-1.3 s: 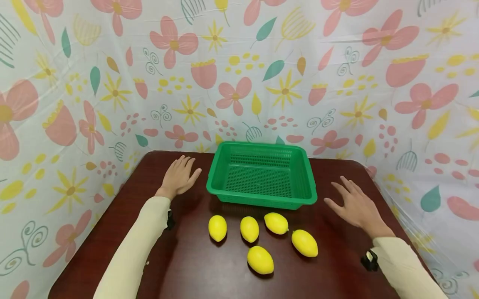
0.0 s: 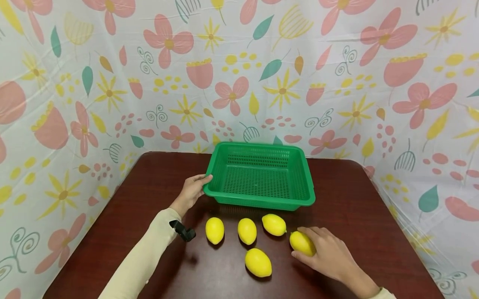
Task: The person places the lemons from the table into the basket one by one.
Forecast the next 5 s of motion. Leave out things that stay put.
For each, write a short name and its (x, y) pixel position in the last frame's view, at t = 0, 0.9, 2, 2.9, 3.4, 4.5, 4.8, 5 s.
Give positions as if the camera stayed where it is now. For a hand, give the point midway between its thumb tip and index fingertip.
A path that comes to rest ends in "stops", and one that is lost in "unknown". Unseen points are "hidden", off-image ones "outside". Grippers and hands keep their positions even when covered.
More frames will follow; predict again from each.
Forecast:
yellow lemon: (302, 243) (316, 208) (283, 161) (271, 169) (273, 168) stops
right hand: (303, 240) (318, 206) (287, 161) (276, 169) (276, 164) (292, 208) (285, 223) (283, 226)

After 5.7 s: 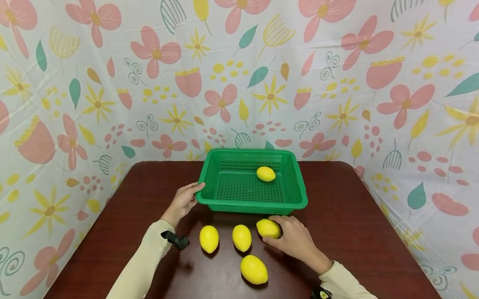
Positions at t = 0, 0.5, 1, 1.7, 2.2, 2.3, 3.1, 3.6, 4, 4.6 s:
yellow lemon: (269, 229) (270, 229) (274, 226) (271, 186) (258, 169) (256, 168) (248, 168) (246, 172) stops
right hand: (274, 228) (276, 228) (279, 226) (276, 186) (263, 169) (261, 167) (254, 168) (252, 172) (252, 172) (256, 161)

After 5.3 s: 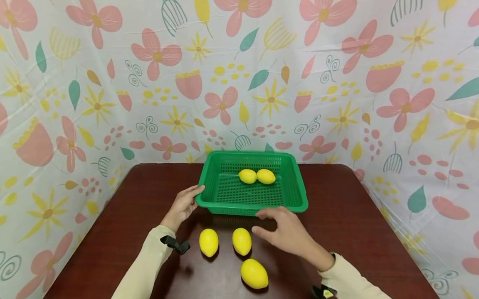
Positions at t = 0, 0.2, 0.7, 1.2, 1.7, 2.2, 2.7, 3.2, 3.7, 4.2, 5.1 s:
yellow lemon: (254, 274) (254, 274) (254, 274) (254, 274) (257, 274) (267, 246) (273, 198) (272, 178) (264, 175) (261, 178) (258, 186)
right hand: (261, 223) (261, 239) (256, 263) (257, 276) (258, 274) (271, 245) (277, 198) (277, 178) (269, 175) (267, 177) (264, 185)

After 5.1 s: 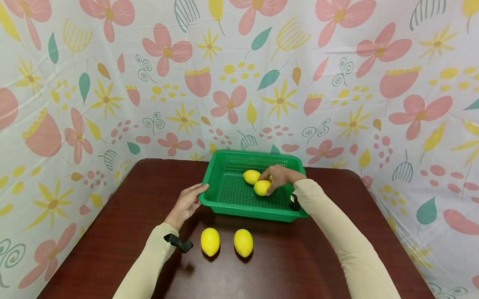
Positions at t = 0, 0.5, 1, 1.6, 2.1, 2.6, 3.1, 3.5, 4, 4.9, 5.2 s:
yellow lemon: (243, 243) (243, 243) (243, 243) (243, 243) (243, 243) (244, 241) (243, 242) (244, 241) (246, 227) (242, 182) (238, 174)
right hand: (269, 187) (269, 187) (273, 175) (264, 202) (252, 234) (247, 239) (247, 241) (247, 239) (251, 226) (246, 181) (243, 174)

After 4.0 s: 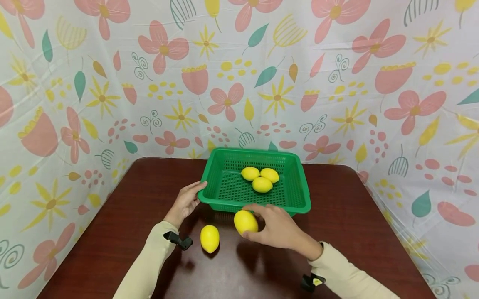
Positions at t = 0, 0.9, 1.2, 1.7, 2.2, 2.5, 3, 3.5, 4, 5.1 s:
yellow lemon: (245, 223) (240, 179) (236, 171) (234, 170) (232, 171) (231, 174) (231, 175) stops
right hand: (250, 222) (245, 178) (241, 171) (239, 169) (237, 171) (237, 174) (236, 174) (238, 156) (233, 184) (213, 237)

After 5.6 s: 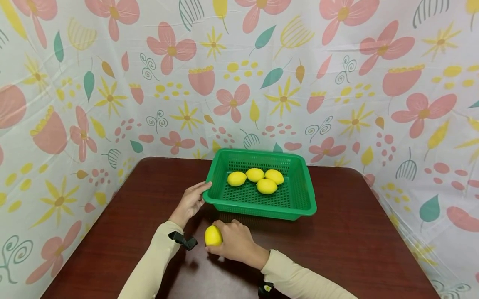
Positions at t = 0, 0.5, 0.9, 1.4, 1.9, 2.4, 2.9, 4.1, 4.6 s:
yellow lemon: (213, 238) (214, 237) (214, 236) (219, 228) (231, 209) (244, 195) (249, 181) (249, 187) (248, 188)
right hand: (218, 237) (218, 238) (219, 237) (223, 228) (235, 210) (248, 194) (254, 180) (254, 187) (253, 185)

